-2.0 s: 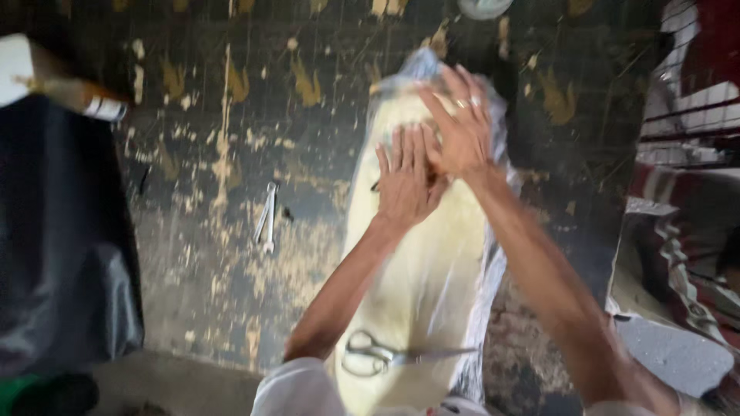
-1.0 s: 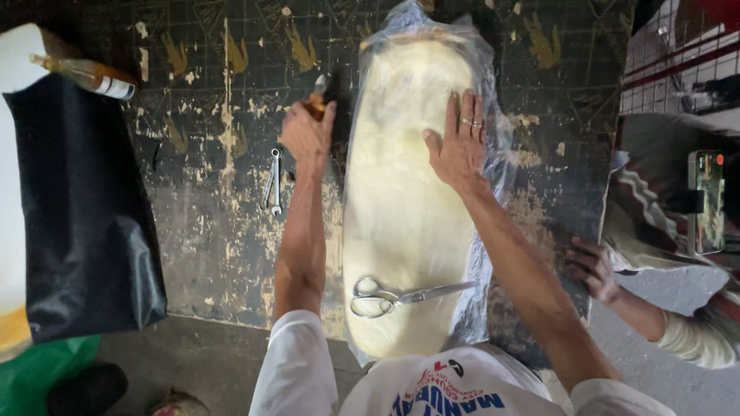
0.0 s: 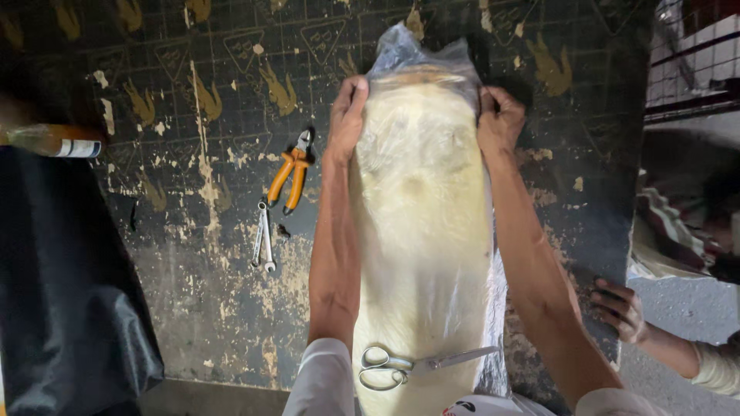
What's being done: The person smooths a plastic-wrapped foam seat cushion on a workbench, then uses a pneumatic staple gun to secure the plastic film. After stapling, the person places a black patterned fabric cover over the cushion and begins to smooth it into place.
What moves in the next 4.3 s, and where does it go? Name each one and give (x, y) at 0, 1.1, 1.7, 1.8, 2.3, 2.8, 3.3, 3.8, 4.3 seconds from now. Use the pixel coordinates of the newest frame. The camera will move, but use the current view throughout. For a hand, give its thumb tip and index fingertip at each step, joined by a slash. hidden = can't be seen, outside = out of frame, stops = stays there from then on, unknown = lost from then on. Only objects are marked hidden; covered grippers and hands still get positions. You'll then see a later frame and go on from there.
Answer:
plastic-wrapped foam seat cushion: (423, 231) (437, 258) (440, 259) (440, 264) (444, 260) (452, 280) stops
left hand: (366, 78)/(372, 80) (501, 104)/(492, 102) (499, 93)/(485, 88) (497, 92)/(484, 89) (515, 88)/(503, 93) (554, 151)/(543, 110) (447, 221)/(424, 190) (515, 301)/(478, 257) (517, 319)/(477, 258)
right hand: (482, 78)/(480, 76) (412, 253)/(442, 199) (413, 257)/(445, 206) (416, 257)/(446, 205) (426, 243)/(458, 180) (428, 226)/(452, 178) (440, 210)/(466, 161) (403, 151)/(404, 93) (411, 136)/(429, 79)

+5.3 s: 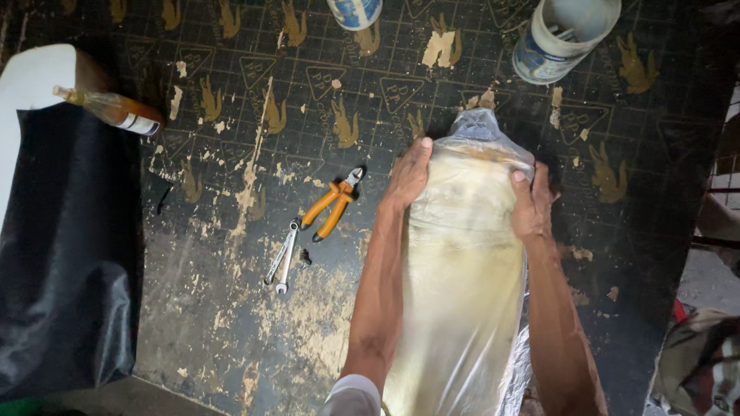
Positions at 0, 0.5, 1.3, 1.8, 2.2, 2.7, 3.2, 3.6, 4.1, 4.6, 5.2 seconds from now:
large metal scissors: outside outside (428, 404) outside (327, 351) (290, 357) (281, 357) stops
plastic-wrapped foam seat cushion: (460, 277) (455, 304) (451, 327) (436, 357) (433, 368) (423, 394) (433, 367) (423, 405) (432, 369) (427, 376) (442, 328)
left hand: (426, 135)/(429, 131) (414, 135)/(396, 112) outside/(425, 383) outside (318, 407)/(322, 397) (302, 385)/(266, 370) outside outside outside outside/(413, 406) outside
right hand: (516, 172)/(526, 160) (521, 171)/(582, 149) (443, 326)/(474, 283) (555, 405)/(554, 376) outside outside outside outside outside outside/(446, 412) (408, 328)/(450, 285)

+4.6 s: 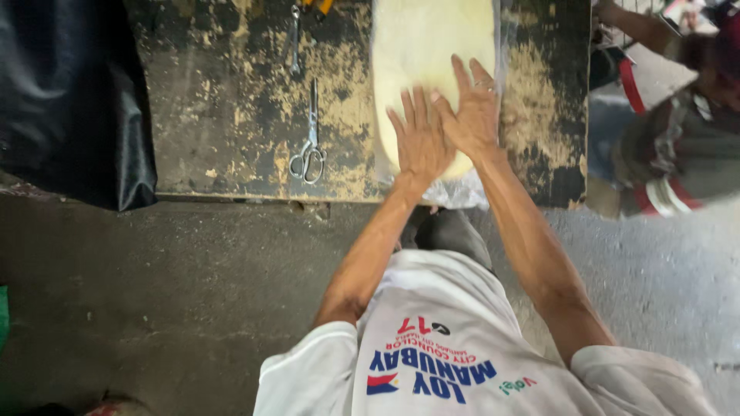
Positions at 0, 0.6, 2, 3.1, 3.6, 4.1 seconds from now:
plastic-wrapped foam seat cushion: (436, 75) (440, 41) (436, 56) (441, 57) (430, 52) (420, 44)
left hand: (450, 126)/(432, 88) (470, 167)/(429, 117) outside outside outside (467, 73)/(432, 44)
right hand: (438, 98)/(458, 63) (413, 51)/(438, 11) outside outside (413, 21)/outside (398, 4)/outside

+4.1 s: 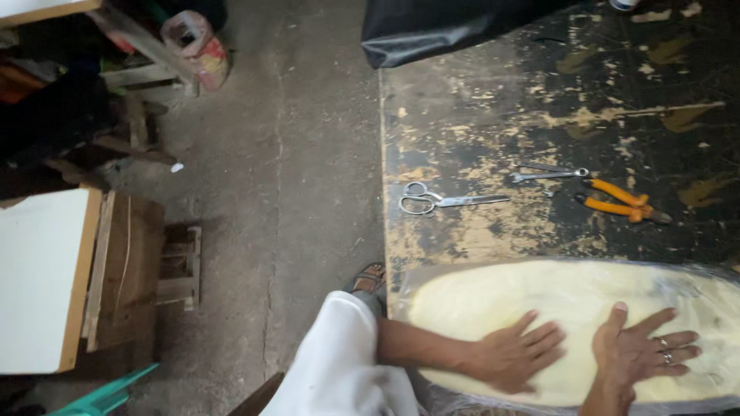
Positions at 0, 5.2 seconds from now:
plastic-wrapped foam seat cushion: (578, 329) (477, 306)
left hand: (541, 389)/(570, 346) (272, 328)/(271, 327)

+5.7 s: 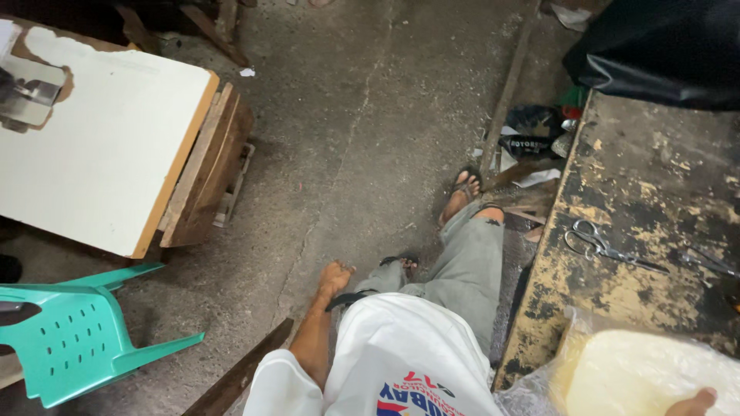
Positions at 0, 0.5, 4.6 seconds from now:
left hand: (360, 264)/(347, 260) (352, 296)/(348, 296) (448, 229)/(437, 221)

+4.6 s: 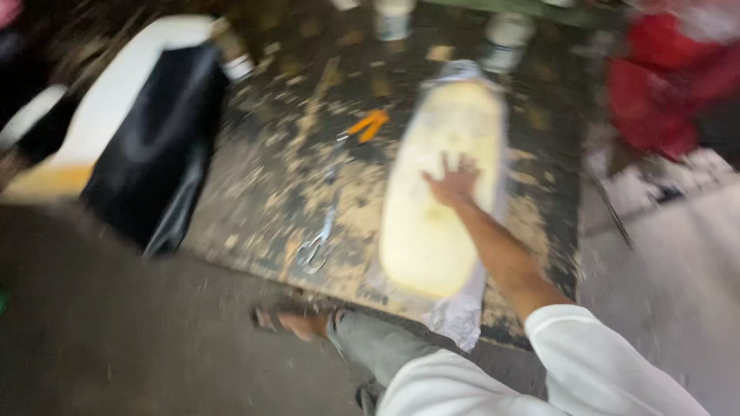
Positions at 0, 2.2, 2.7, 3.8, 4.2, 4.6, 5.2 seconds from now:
left hand: (298, 376)/(292, 385) (471, 267)/(450, 225) (464, 273)/(443, 231) (467, 273)/(441, 231) (560, 245)/(544, 212) outside (724, 359)/outside
right hand: (413, 169)/(441, 141) outside outside outside outside outside outside

